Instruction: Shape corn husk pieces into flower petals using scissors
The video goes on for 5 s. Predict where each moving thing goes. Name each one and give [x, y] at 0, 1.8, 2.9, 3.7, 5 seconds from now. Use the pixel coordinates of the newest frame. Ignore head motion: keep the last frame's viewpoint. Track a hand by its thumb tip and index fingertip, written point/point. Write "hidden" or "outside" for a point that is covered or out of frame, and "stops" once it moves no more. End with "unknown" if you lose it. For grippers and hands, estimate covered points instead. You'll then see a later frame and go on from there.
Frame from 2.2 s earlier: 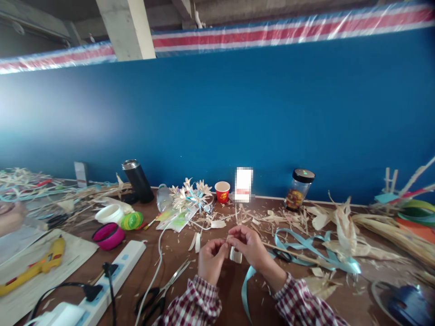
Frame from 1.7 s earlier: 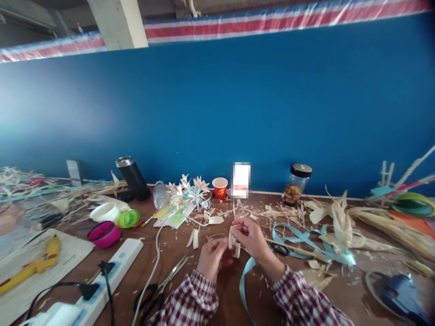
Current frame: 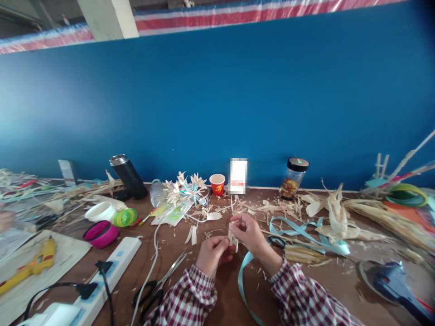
small pale corn husk strip: [231, 235] [224, 253] [220, 240] [224, 238] [226, 244]
left hand: [232, 237]/[232, 240] [215, 252]/[223, 252] [218, 230]/[219, 232] [222, 234]/[224, 234] [224, 236]/[226, 236]
right hand: [230, 226]/[233, 222] [196, 233]/[195, 233] [221, 231]/[223, 234] [223, 231]/[224, 231] [226, 233]/[224, 233]

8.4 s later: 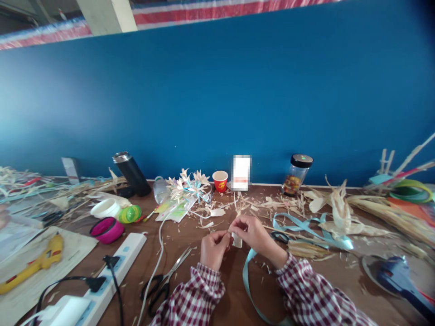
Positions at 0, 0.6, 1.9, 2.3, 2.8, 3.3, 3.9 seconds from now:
small pale corn husk strip: [230, 235] [233, 235] [234, 232] [234, 232] [231, 229] [230, 234] [233, 253]
left hand: [232, 232]/[234, 236] [235, 233]/[236, 236] [236, 233]/[237, 239] [236, 233]/[237, 238] [232, 234]/[232, 230] [233, 232]/[233, 232] [234, 242]/[238, 249]
right hand: [231, 228]/[232, 231] [235, 227]/[235, 230] [235, 225]/[235, 228] [235, 224]/[235, 228] [235, 225]/[234, 228] [232, 228]/[230, 231] [219, 213]/[220, 216]

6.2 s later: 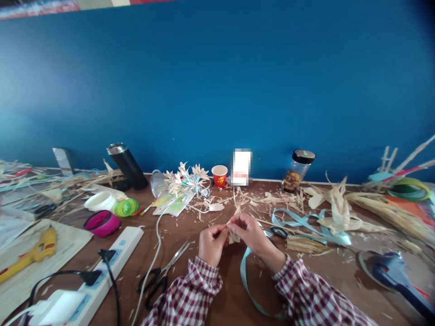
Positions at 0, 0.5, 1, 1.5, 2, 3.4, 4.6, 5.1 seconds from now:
small pale corn husk strip: [228, 226] [230, 226] [231, 227] [230, 232] [231, 230] [225, 224] [250, 216] [258, 241]
left hand: [230, 229]/[232, 230] [231, 229]/[234, 228] [232, 228]/[233, 227] [233, 229]/[232, 231] [233, 226]/[231, 229] [218, 229]/[223, 227] [252, 218]/[251, 221] [256, 226]/[254, 230]
right hand: [228, 225]/[231, 225] [230, 222]/[233, 227] [231, 221]/[234, 226] [231, 224]/[231, 227] [231, 222]/[233, 225] [209, 217]/[210, 221] [263, 224]/[260, 222] [261, 230]/[260, 228]

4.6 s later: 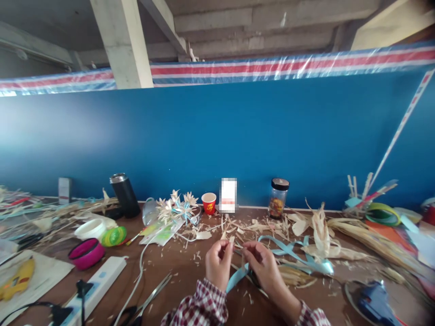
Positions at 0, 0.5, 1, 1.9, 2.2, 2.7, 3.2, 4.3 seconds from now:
small pale corn husk strip: [231, 242] [239, 268] [245, 268] [247, 263] [247, 262] [247, 264] [245, 265] [240, 259]
left hand: [232, 242]/[233, 247] [236, 251]/[236, 258] [243, 261]/[243, 266] [246, 262]/[246, 267] [246, 262]/[246, 267] [250, 263]/[248, 266] [249, 263]/[249, 269] [243, 257]/[241, 259]
right hand: [243, 249]/[243, 248] [240, 255]/[241, 255] [245, 255]/[246, 260] [246, 255]/[250, 259] [245, 255]/[249, 257] [247, 254]/[253, 256] [246, 256]/[251, 257] [244, 257]/[243, 258]

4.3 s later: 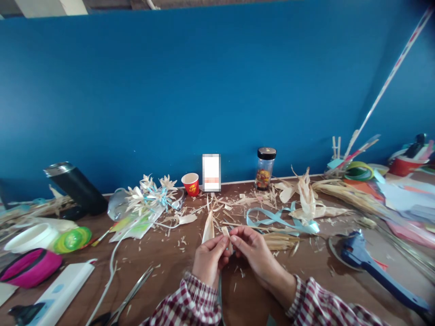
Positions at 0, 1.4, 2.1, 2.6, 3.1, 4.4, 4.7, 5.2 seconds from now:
small pale corn husk strip: [227, 238] [234, 247] [236, 244] [236, 248] [237, 249] [235, 246] [235, 246] [232, 242]
left hand: [230, 235]/[229, 237] [235, 242]/[236, 252] [238, 244]/[241, 249] [239, 243]/[239, 251] [238, 248]/[244, 247] [237, 242]/[240, 243] [235, 241]/[238, 245] [233, 242]/[238, 245]
right hand: [231, 236]/[231, 236] [232, 235]/[233, 241] [234, 231]/[237, 243] [234, 231]/[237, 241] [236, 230]/[238, 237] [234, 237]/[234, 245] stops

